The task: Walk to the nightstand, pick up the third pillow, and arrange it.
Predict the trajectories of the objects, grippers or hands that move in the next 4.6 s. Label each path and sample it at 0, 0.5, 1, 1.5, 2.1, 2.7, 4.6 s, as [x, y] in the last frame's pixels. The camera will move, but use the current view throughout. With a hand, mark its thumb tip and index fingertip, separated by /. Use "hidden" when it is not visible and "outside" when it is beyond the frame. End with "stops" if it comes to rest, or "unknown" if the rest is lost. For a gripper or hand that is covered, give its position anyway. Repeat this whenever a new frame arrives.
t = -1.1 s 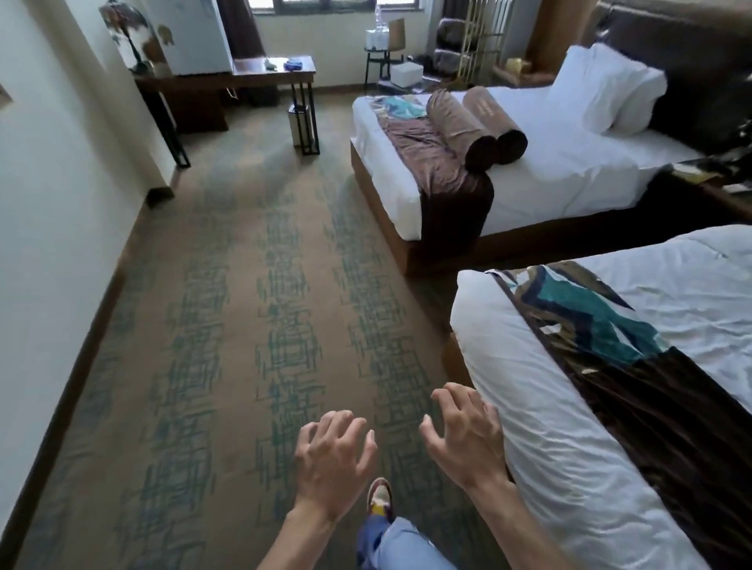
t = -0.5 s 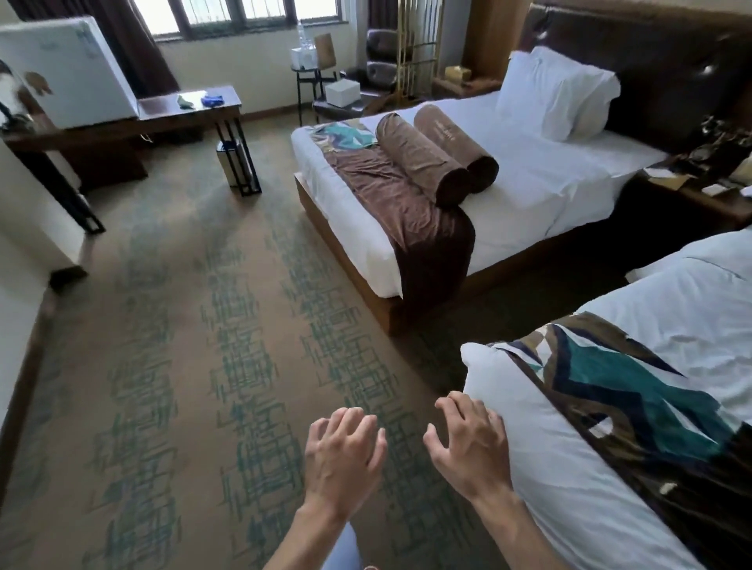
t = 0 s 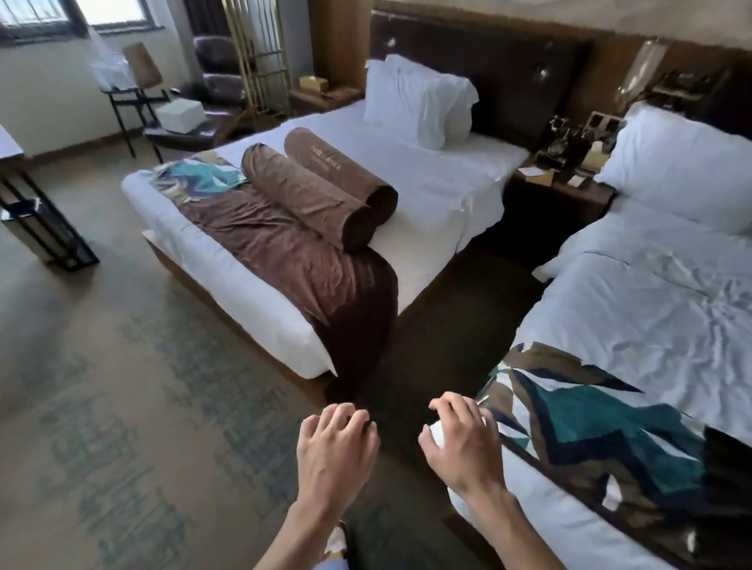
left hand: [371, 431]/[367, 435] [415, 292]/[413, 293] [475, 203]/[472, 211] [540, 156]/[537, 164] [606, 133]/[603, 139] [652, 123]/[652, 125] [727, 111]/[716, 115]
right hand: [427, 431]/[434, 417] [451, 304]/[458, 299] [511, 221]/[520, 220] [565, 173]/[573, 172] [627, 152]/[634, 150] [681, 137]/[688, 139] outside

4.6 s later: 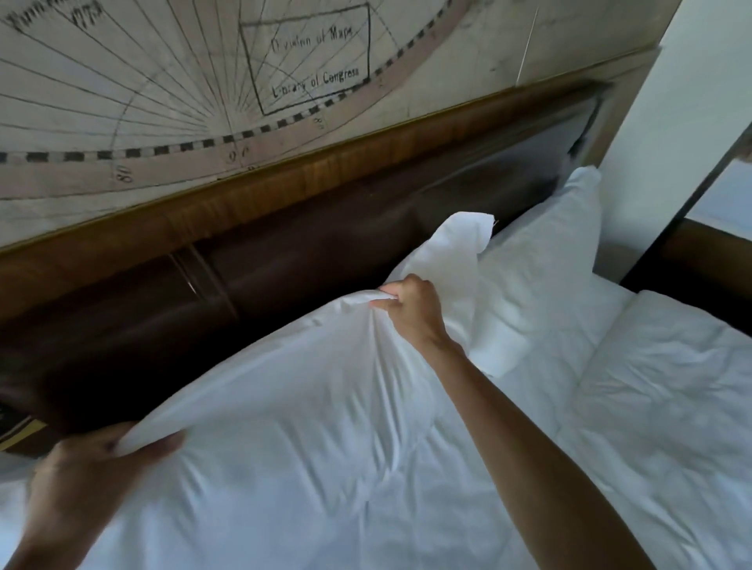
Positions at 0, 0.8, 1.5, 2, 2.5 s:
left hand: [178, 442]/[161, 442] [266, 416]/[239, 434] [275, 415]/[255, 435] [332, 384]/[308, 358] [321, 376]/[311, 380]
right hand: [371, 300]/[376, 297] [406, 305]/[407, 299] [406, 319]/[404, 323] [394, 345]/[392, 321] [402, 325]/[404, 330]

